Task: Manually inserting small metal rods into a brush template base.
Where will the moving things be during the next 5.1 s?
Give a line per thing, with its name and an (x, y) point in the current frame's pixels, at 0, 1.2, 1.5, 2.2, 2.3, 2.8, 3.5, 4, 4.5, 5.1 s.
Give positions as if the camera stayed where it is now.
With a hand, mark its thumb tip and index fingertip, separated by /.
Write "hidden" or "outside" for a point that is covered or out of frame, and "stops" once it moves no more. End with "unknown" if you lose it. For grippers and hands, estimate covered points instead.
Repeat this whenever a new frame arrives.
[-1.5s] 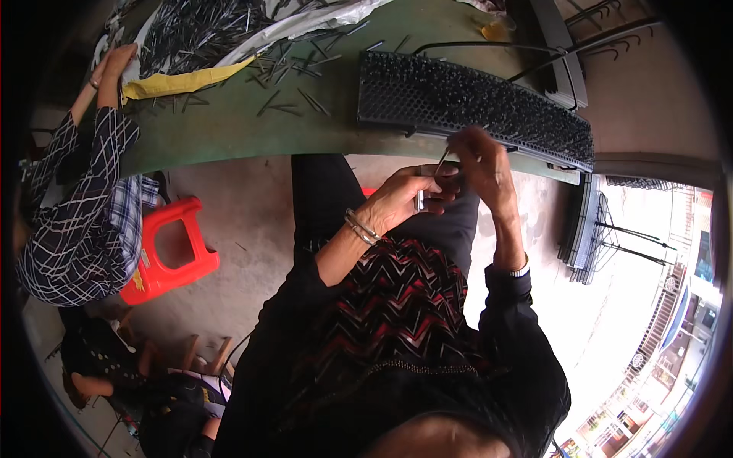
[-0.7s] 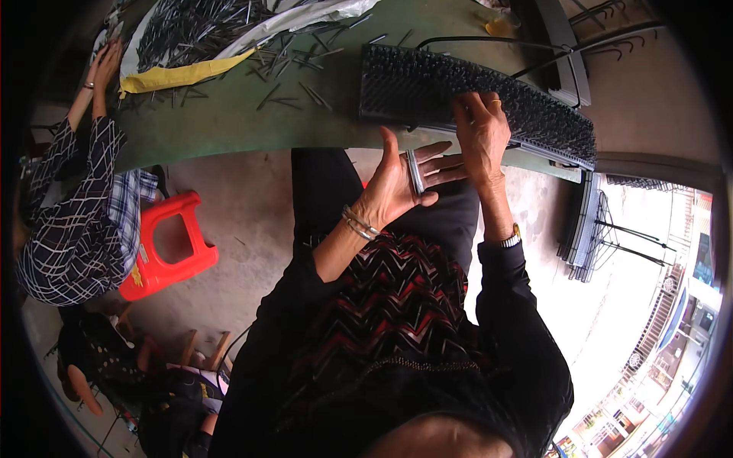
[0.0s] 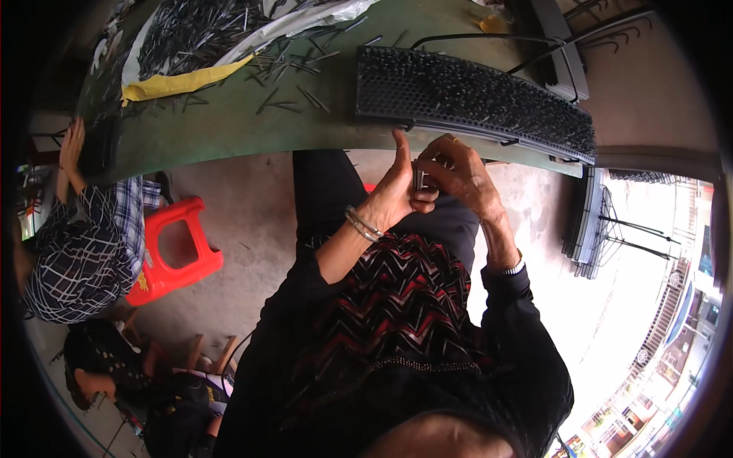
small bunch of metal rods: (418, 177) (451, 103) (455, 102) hidden hidden hidden hidden hidden hidden hidden
left hand: (391, 126)/(444, 170) (420, 150)/(442, 173) (425, 160)/(441, 177) (432, 174)/(446, 176) (435, 177)/(449, 179) (438, 178)/(449, 177) (441, 180)/(449, 177) (379, 129)/(395, 138) (243, 23)/(221, 24) (249, 6)/(215, 12)
right hand: (424, 166)/(425, 162) (464, 97)/(469, 94) (460, 95)/(460, 92) (455, 114)/(456, 108) (452, 112)/(454, 106) (450, 121)/(457, 116) (477, 115)/(478, 112) (458, 121)/(463, 111) (412, 160)/(415, 162) (406, 171)/(405, 172)

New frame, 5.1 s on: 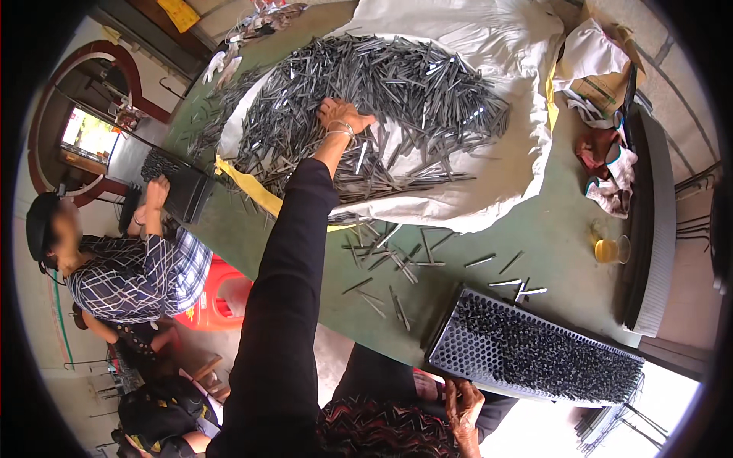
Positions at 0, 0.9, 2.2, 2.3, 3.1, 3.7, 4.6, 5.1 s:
large bundle of metal rods: hidden hidden hidden hidden (393, 157) (403, 133) (393, 153) (400, 156)
left hand: (373, 118)/(337, 106) (363, 128)/(358, 115) (392, 165)/(396, 142) (399, 169)/(396, 142) (390, 176)/(389, 155) (407, 148)/(399, 146) (413, 156)/(394, 135) (418, 164)/(410, 154)
right hand: (451, 382)/(450, 382) (449, 377)/(450, 375) (453, 372)/(453, 370) (452, 371)/(453, 370) (447, 371)/(447, 370) (439, 365)/(438, 366) (380, 132)/(391, 120) (391, 121)/(390, 125)

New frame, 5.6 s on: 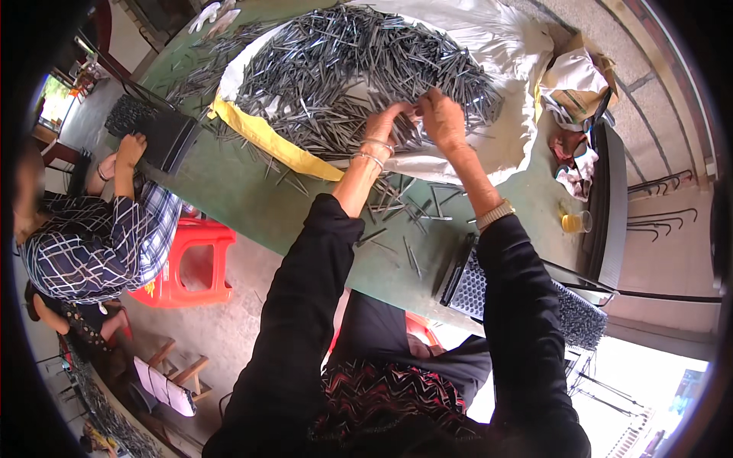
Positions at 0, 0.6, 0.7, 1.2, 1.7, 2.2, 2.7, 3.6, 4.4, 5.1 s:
large bundle of metal rods: (407, 124) (413, 130) (413, 131) (420, 142) (422, 213) (416, 222) (415, 231) (401, 225) (385, 236) (409, 239)
left hand: (405, 102)/(407, 107) (415, 110)/(418, 114) (417, 111)/(419, 115) (442, 152)/(439, 158) (435, 217)/(427, 201) (434, 224)/(426, 206) (433, 228)/(425, 210) (406, 203)/(407, 199) (403, 227)/(401, 227) (422, 230)/(424, 225)
right hand: (422, 96)/(427, 100) (422, 99)/(423, 103) (420, 100)/(421, 104) (449, 104)/(428, 118) (446, 190)/(423, 185) (433, 204)/(416, 200) (429, 217)/(429, 195) (427, 224)/(432, 225) (418, 236)/(426, 229) (439, 248)/(446, 241)

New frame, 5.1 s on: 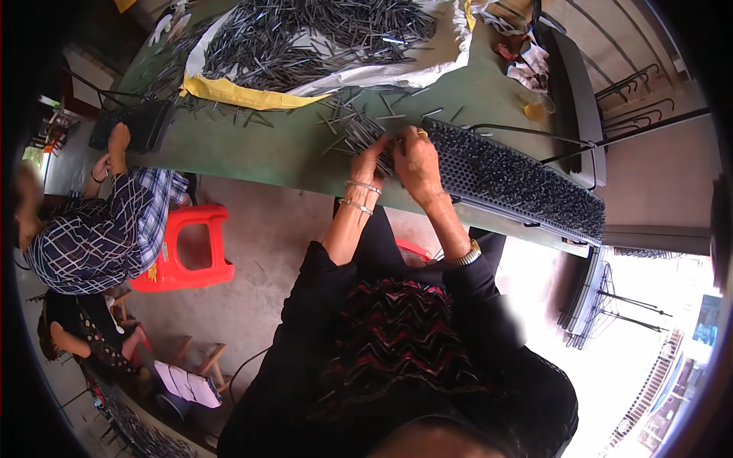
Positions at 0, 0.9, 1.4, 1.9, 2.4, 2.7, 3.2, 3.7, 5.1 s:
large bundle of metal rods: (371, 143) (362, 133) (411, 186) (414, 194) (414, 198) (406, 200) (408, 206) (409, 205) (418, 210)
left hand: (383, 134)/(384, 131) (380, 125)/(380, 128) (433, 187)/(432, 183) (435, 193)/(438, 189) (433, 201)/(435, 196) (426, 196)/(431, 195) (426, 199)/(431, 198) (430, 199)/(432, 200) (440, 212)/(439, 210)
right hand: (398, 141)/(404, 134) (439, 145)/(443, 143) (436, 170)/(438, 171) (446, 182)/(444, 184) (445, 186)/(443, 188) (462, 171)/(460, 172) (462, 142)/(462, 142) (455, 143)/(455, 140) (446, 182)/(446, 174)

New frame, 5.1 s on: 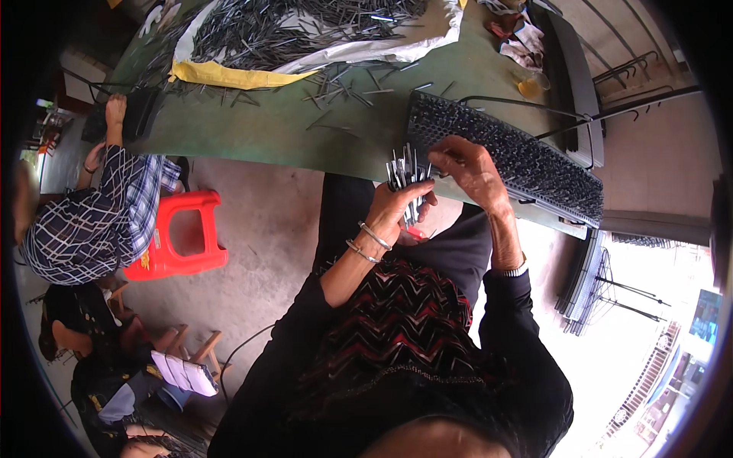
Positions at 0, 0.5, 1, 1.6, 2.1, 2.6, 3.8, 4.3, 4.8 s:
right hand: (436, 153)/(436, 146) (456, 118)/(457, 115) (432, 154)/(433, 149) (464, 138)/(458, 140) (441, 162)/(440, 166) (466, 119)/(463, 117) (456, 126)/(457, 117) (444, 172)/(443, 172) (470, 144)/(469, 142)

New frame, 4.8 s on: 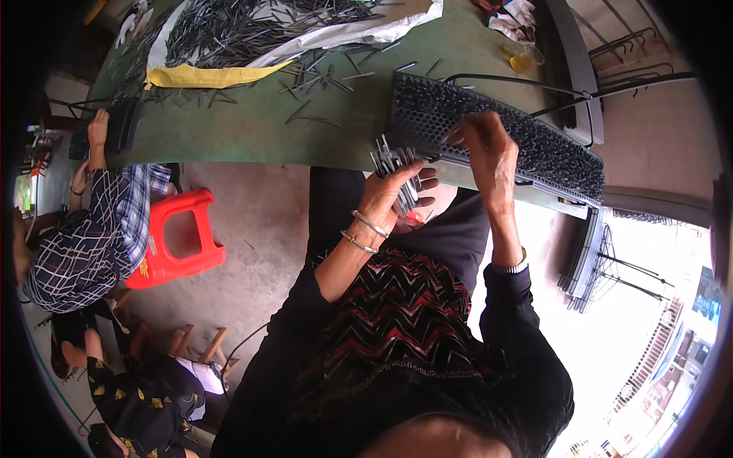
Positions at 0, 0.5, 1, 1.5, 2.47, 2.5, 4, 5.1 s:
large bundle of metal rods: (396, 175) (404, 174) (405, 179) (409, 180) (411, 183) stops
left hand: (420, 164)/(424, 161) (427, 164)/(428, 168) (429, 171)/(429, 171) (434, 175)/(433, 173) (435, 179)/(434, 180) (434, 179)/(434, 181) (440, 183)/(441, 179) (434, 174)/(440, 173)
right hand: (460, 128)/(459, 125) (461, 103)/(460, 98) (458, 112)/(460, 103) (437, 164)/(437, 161) (475, 115)/(477, 114) (474, 115)/(476, 114) (449, 174)/(447, 174) (486, 125)/(488, 123)

